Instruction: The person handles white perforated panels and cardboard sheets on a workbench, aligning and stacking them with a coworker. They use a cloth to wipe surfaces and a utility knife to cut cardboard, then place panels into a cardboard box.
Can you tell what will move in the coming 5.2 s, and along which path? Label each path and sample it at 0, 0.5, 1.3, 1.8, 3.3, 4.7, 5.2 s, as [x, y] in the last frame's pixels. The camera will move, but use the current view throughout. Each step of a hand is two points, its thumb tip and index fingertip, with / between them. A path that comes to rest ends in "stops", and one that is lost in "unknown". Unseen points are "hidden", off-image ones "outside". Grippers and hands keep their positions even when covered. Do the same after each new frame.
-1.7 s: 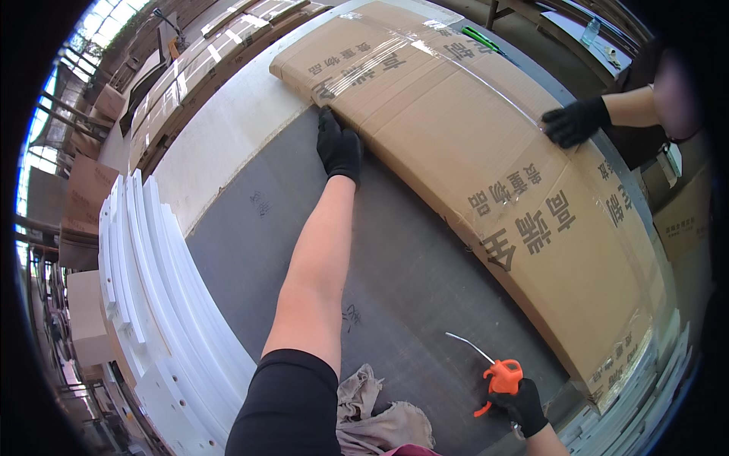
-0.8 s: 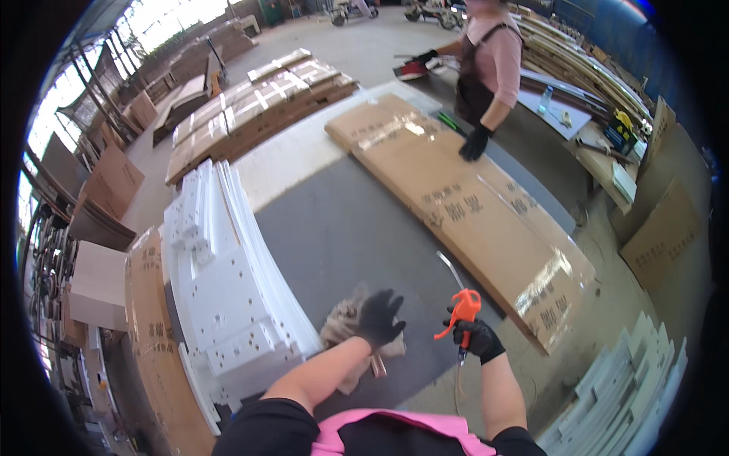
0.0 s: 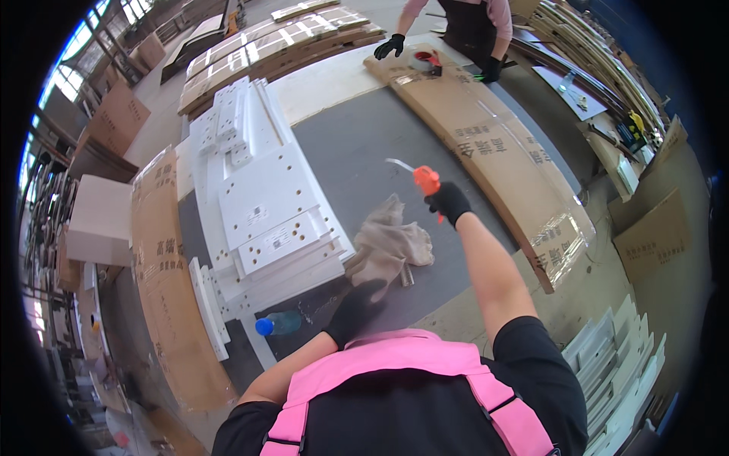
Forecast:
orange air blow gun: [426, 180] [479, 280] [455, 290] [443, 307] [366, 345] [379, 301] [285, 264]
beige cloth rag: [390, 244] [390, 244] [365, 146] [348, 325] [319, 330] stops
left hand: [383, 304]/[382, 283] [382, 294]/[382, 276] [361, 161]/[341, 131] [351, 332]/[354, 326] [277, 373]/[266, 361] [240, 336]/[221, 328] [244, 330]/[223, 322]
right hand: [432, 203]/[435, 204] [475, 295]/[476, 295] [452, 309]/[455, 304] [449, 322]/[451, 314] [373, 356]/[374, 345] [380, 320]/[376, 308] [294, 285]/[292, 271]

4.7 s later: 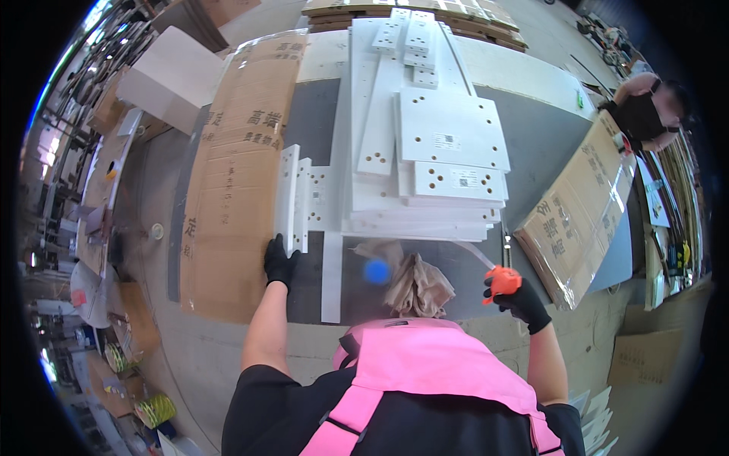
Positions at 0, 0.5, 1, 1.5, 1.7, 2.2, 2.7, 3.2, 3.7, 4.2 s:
orange air blow gun: [502, 282] [489, 207] [502, 206] [503, 191] [486, 246] [473, 284] [516, 251] [514, 257] [501, 277] [516, 276]
long narrow white drilled panel: [288, 198] [289, 200] [291, 201] [328, 193] [327, 183] [315, 183] [353, 163] [325, 165] [287, 183] [338, 176]
left hand: [299, 251]/[279, 233] [310, 247]/[288, 229] [311, 250]/[286, 226] [288, 276]/[329, 245] [274, 275]/[330, 241] [278, 237]/[322, 219] [338, 248]/[308, 212] [313, 246]/[291, 223] [284, 222]/[289, 224] [327, 210]/[319, 200]
right hand: [495, 299]/[495, 286] [485, 232]/[490, 217] [482, 233]/[477, 214] [479, 225]/[484, 211] [481, 261]/[489, 241] [473, 301]/[481, 292] [506, 273]/[514, 257] [505, 279]/[511, 272] [492, 296]/[497, 288] [502, 301]/[507, 281]

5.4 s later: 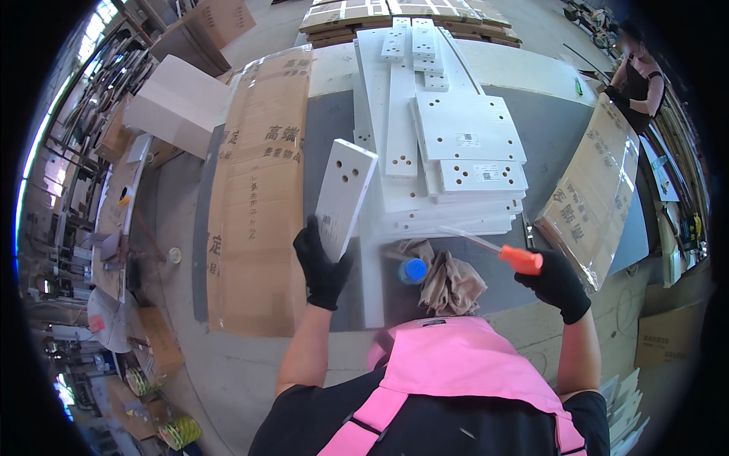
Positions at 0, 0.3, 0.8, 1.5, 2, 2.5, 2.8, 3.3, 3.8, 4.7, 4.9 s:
orange air blow gun: [522, 261] [502, 274] [512, 259] [496, 261] stops
short narrow white drilled panel: [344, 199] [338, 224] [306, 236] [334, 172] [475, 151] [479, 154] [481, 153] [479, 152] [476, 152] [514, 197] [508, 208]
flat metal scraper knife: [529, 233] [529, 233] [529, 233] [529, 233] [542, 250] [541, 163] [525, 155] [528, 166] [555, 179] [593, 206] [577, 229]
left hand: [347, 249]/[315, 218] [330, 254]/[351, 232] [289, 250]/[316, 233] [344, 213]/[329, 193] [439, 166]/[462, 130] [477, 180]/[481, 147] [481, 180]/[483, 147] [480, 181]/[483, 147] [479, 181]/[483, 148] [507, 242]/[528, 189] [501, 251]/[522, 198]
right hand: [519, 277]/[522, 267] [500, 288]/[504, 279] [515, 278]/[518, 267] [520, 251]/[523, 241] [536, 265]/[536, 261] [544, 171]/[540, 175] [527, 165]/[529, 167] [528, 174]/[533, 177] [545, 189]/[537, 187] [573, 210]/[566, 206] [577, 208]/[559, 227]

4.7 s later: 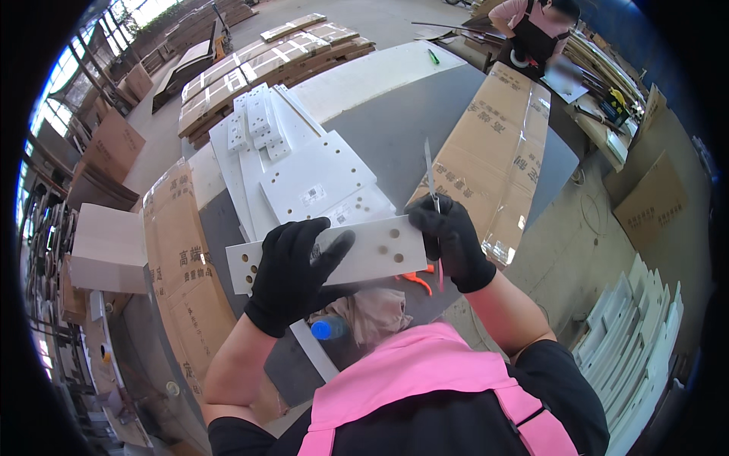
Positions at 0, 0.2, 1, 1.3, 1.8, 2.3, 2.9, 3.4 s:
short narrow white drilled panel: [328, 254] [328, 265] [311, 227] [305, 211] [313, 202] stops
flat metal scraper knife: [434, 199] [429, 231] [414, 271] [444, 281] [430, 219] [373, 182] [374, 200] [409, 186]
left hand: [355, 288]/[346, 233] [351, 299]/[343, 246] [306, 244]/[292, 217] [300, 198]/[306, 173] [328, 190]/[334, 179] stops
right hand: [414, 216]/[409, 214] [424, 207]/[412, 238] [400, 272]/[397, 271] [439, 248]/[420, 248] [436, 224]/[430, 224] [379, 186]/[378, 181] [382, 196]/[379, 192] [418, 200]/[412, 190]

